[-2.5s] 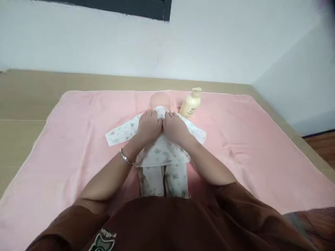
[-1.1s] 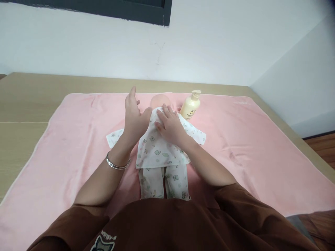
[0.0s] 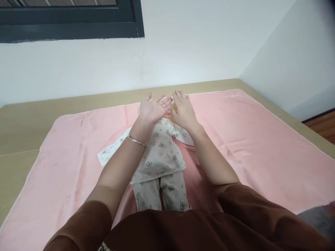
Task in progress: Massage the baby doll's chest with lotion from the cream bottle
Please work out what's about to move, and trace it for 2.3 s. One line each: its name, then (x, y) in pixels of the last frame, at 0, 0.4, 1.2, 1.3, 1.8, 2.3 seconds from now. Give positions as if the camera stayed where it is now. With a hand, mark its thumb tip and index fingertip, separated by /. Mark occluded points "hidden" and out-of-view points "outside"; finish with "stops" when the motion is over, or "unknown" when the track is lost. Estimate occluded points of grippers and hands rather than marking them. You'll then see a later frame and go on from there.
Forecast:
left hand: (161, 89)/(167, 93) (162, 85)/(170, 91) (118, 111)/(141, 106) (117, 111)/(139, 105) (123, 117)/(139, 107) (111, 113)/(132, 100)
right hand: (173, 108)/(170, 93) (177, 104)/(169, 94) (173, 108)/(170, 95) (173, 109)/(171, 95) (170, 108)/(170, 90) (108, 174)/(104, 130)

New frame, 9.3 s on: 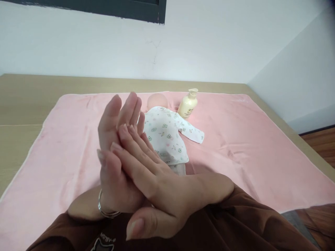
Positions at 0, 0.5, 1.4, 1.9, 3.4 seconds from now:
left hand: (96, 140)/(130, 101) (151, 106)/(149, 98) (150, 115)/(153, 118) (150, 115)/(153, 118) (145, 114)/(150, 113)
right hand: outside/(101, 151) (161, 138)/(153, 97) (151, 129)/(155, 114) (156, 121)/(157, 111) (149, 128)/(148, 116)

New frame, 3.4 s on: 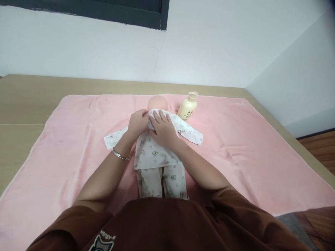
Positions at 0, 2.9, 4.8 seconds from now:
left hand: (147, 115)/(151, 114) (154, 120)/(155, 118) (156, 121)/(152, 117)
right hand: (150, 129)/(149, 117) (168, 118)/(152, 115) (160, 119)/(164, 120)

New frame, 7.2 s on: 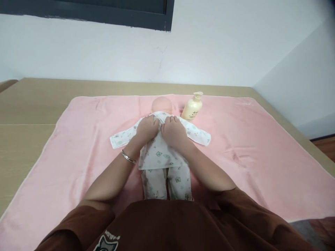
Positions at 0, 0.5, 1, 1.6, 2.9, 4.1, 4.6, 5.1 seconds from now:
right hand: (163, 123)/(168, 119) (163, 120)/(169, 113) (165, 121)/(169, 113) (165, 122)/(169, 115) (165, 123)/(168, 123) (165, 119)/(167, 111) (164, 123)/(164, 118) (163, 123)/(164, 115)

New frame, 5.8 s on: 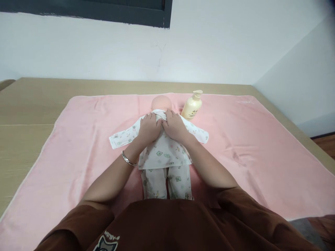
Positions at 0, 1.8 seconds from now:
left hand: (159, 120)/(157, 118) (136, 104)/(138, 108)
right hand: (165, 120)/(164, 115) (156, 126)/(155, 115)

